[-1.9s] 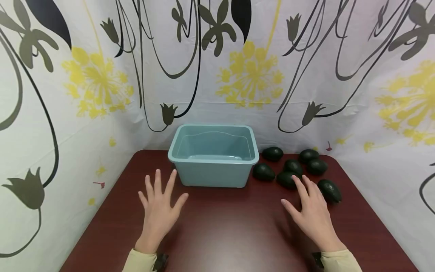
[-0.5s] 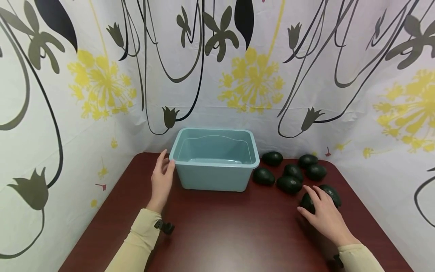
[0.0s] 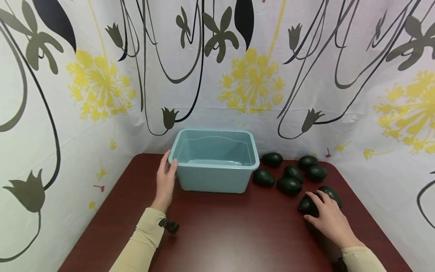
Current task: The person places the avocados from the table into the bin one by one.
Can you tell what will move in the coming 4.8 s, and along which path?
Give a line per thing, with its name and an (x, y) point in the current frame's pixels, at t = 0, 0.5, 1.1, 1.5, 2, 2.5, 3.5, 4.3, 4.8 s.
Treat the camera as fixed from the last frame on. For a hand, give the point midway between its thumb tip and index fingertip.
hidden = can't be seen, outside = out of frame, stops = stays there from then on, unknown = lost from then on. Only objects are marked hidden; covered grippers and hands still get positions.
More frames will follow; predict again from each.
dark green avocado: (310, 206) (309, 204) (308, 203) (308, 204) (308, 199) (303, 195) (295, 178) (285, 166) (278, 161)
right hand: (309, 205) (314, 204) (313, 204) (313, 205) (310, 199) (305, 195) (299, 179) (289, 167) (283, 162)

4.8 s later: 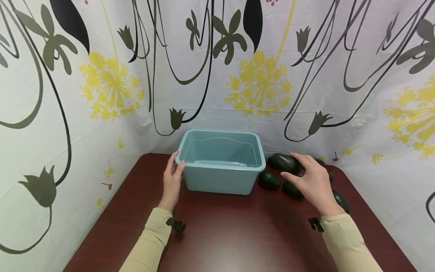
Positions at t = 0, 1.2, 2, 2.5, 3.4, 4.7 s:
dark green avocado: (285, 163) (265, 152) (248, 148) (244, 147) (239, 152) hidden
right hand: (290, 164) (268, 153) (251, 149) (246, 148) (241, 152) (240, 143)

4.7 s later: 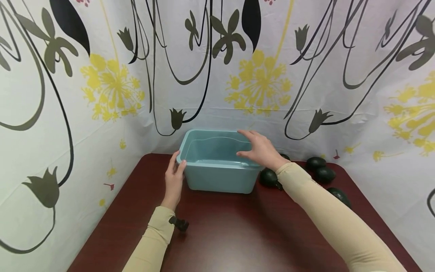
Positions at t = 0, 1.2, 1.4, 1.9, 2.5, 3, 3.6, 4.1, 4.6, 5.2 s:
right hand: (240, 143) (256, 140) (260, 140) (271, 141) (281, 151) (278, 160) (276, 168) (273, 171) (272, 175) (273, 176)

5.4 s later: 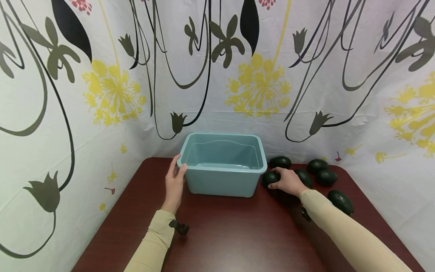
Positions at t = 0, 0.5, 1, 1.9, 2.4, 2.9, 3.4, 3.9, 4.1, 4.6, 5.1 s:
dark green avocado: (273, 179) (274, 177) (276, 174) (280, 171) (282, 170) (282, 167) (282, 165) (284, 162) (284, 160) (279, 153) (272, 145)
right hand: (274, 177) (276, 176) (277, 174) (281, 171) (283, 169) (283, 166) (285, 164) (285, 160) (285, 158) (280, 152) (273, 145)

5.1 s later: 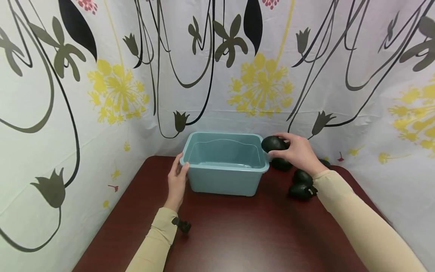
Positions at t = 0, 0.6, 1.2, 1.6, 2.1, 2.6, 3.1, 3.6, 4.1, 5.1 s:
dark green avocado: (274, 144) (261, 137) (237, 136) (231, 134) (226, 138) (225, 139) (224, 142) (224, 144) (204, 164) hidden
right hand: (275, 144) (261, 137) (237, 136) (231, 135) (226, 139) (225, 139) (225, 142) (224, 144) (228, 145) (243, 145)

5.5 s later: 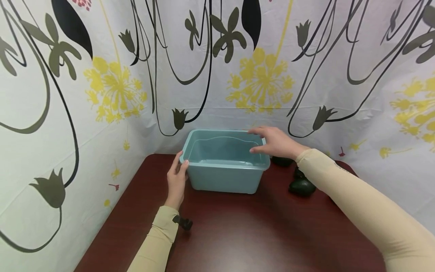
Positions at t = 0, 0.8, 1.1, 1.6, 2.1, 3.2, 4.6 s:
right hand: (252, 142) (271, 150) (276, 154) (288, 167) (301, 178) (305, 186) (305, 190)

